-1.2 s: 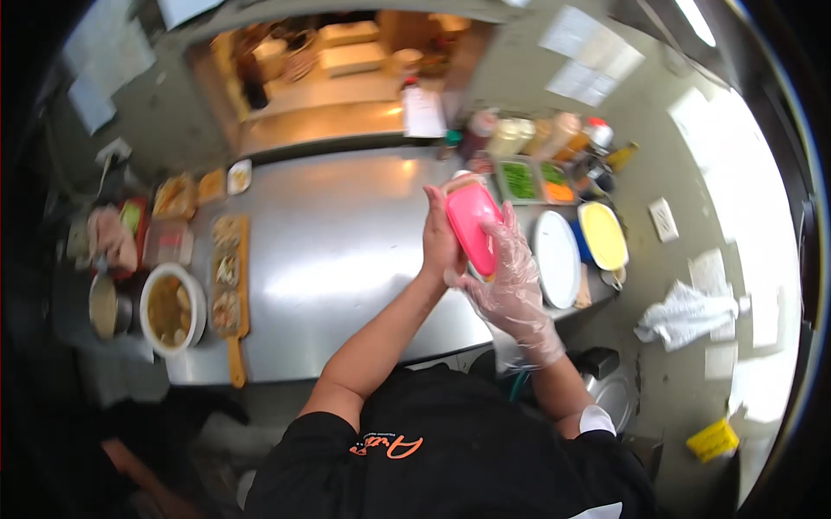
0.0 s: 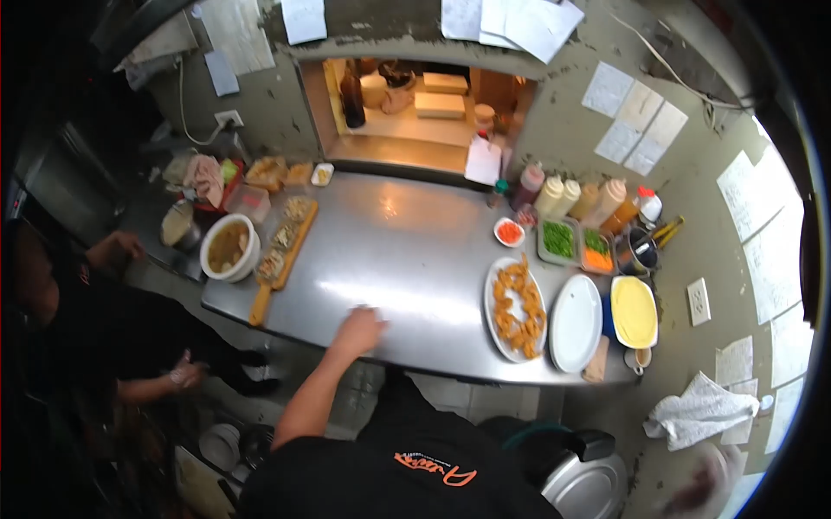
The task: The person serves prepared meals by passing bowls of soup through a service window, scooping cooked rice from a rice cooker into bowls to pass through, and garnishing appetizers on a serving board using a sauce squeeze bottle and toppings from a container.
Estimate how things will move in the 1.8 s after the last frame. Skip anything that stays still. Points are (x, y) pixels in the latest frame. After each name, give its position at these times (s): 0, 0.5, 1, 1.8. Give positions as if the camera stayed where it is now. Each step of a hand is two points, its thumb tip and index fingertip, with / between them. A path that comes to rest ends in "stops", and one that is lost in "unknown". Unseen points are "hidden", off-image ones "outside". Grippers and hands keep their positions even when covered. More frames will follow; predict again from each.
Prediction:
wooden serving board with three appetizer dishes: (286, 241) (278, 235) (310, 257) (405, 246)
left hand: (387, 327)/(377, 326) (271, 294)/(258, 287) (287, 319)/(278, 307) (387, 153)/(395, 144)
right hand: (696, 419)/(695, 418) (361, 272)/(368, 278) (365, 213)/(366, 219) (483, 170)/(482, 178)

